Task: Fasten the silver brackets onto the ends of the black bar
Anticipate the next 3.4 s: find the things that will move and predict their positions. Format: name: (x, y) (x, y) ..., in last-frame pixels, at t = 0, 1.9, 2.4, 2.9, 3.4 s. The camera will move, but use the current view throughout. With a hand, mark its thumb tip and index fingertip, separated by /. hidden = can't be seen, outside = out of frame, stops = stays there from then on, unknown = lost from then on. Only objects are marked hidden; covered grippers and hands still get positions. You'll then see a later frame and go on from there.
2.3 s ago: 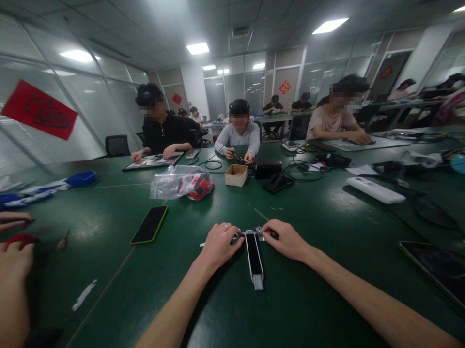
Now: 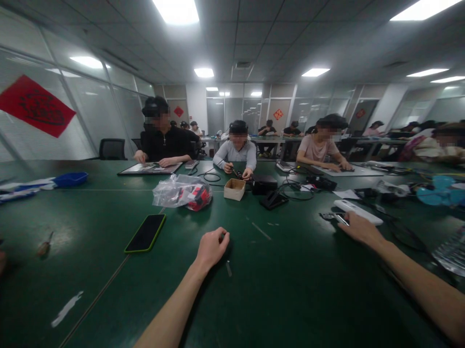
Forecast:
black bar with silver frame: (343, 221) (334, 219) (335, 217) hidden hidden
right hand: (338, 221)/(343, 221) (339, 217)/(329, 212) (340, 219)/(330, 212) (334, 214)/(331, 214) (333, 213)/(331, 217)

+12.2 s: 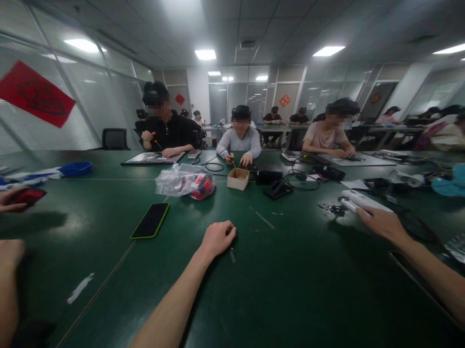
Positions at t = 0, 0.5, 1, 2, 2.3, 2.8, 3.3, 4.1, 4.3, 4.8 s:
black bar with silver frame: hidden hidden (348, 210) (290, 240) (266, 253) (256, 255) stops
left hand: (235, 229)/(234, 232) (235, 229)/(234, 232) (235, 229)/(234, 232) (235, 230)/(234, 232) (244, 240)/(243, 234) (243, 233)/(245, 233) (245, 235)/(245, 234) (245, 238)/(245, 229) (247, 239)/(246, 231) (249, 239)/(245, 233)

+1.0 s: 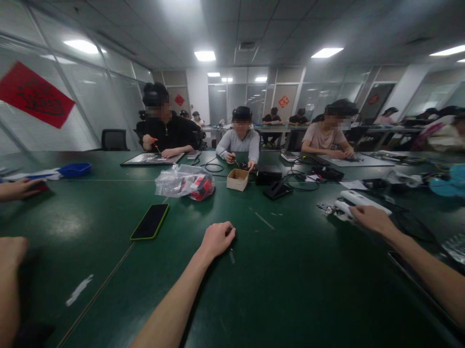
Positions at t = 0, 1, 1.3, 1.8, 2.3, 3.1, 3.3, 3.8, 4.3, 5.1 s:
black bar with silver frame: (347, 210) (290, 240) (266, 253) (256, 255) stops
silver bracket: (325, 208) (325, 208) (325, 208) (325, 208) (325, 208) (325, 208) (325, 208) (317, 203) (299, 217) (289, 238)
left hand: (234, 229)/(233, 232) (234, 230)/(234, 232) (243, 240)/(242, 234) (243, 233)/(244, 233) (244, 235)/(244, 234) (244, 238)/(245, 228) (246, 239)/(245, 230) (248, 239)/(245, 233) stops

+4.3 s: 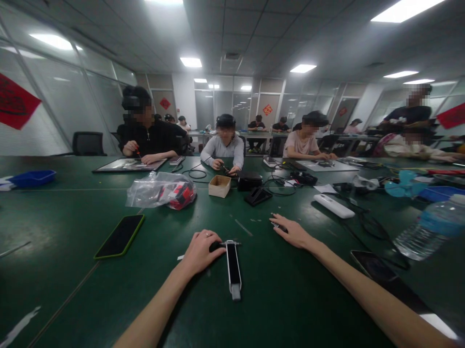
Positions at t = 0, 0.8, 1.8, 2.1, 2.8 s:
silver bracket: (275, 223) (265, 246) stops
right hand: (275, 228)/(270, 218) (292, 224)/(297, 216) (271, 223)/(265, 216) (279, 233)/(271, 230) (275, 242)/(269, 240)

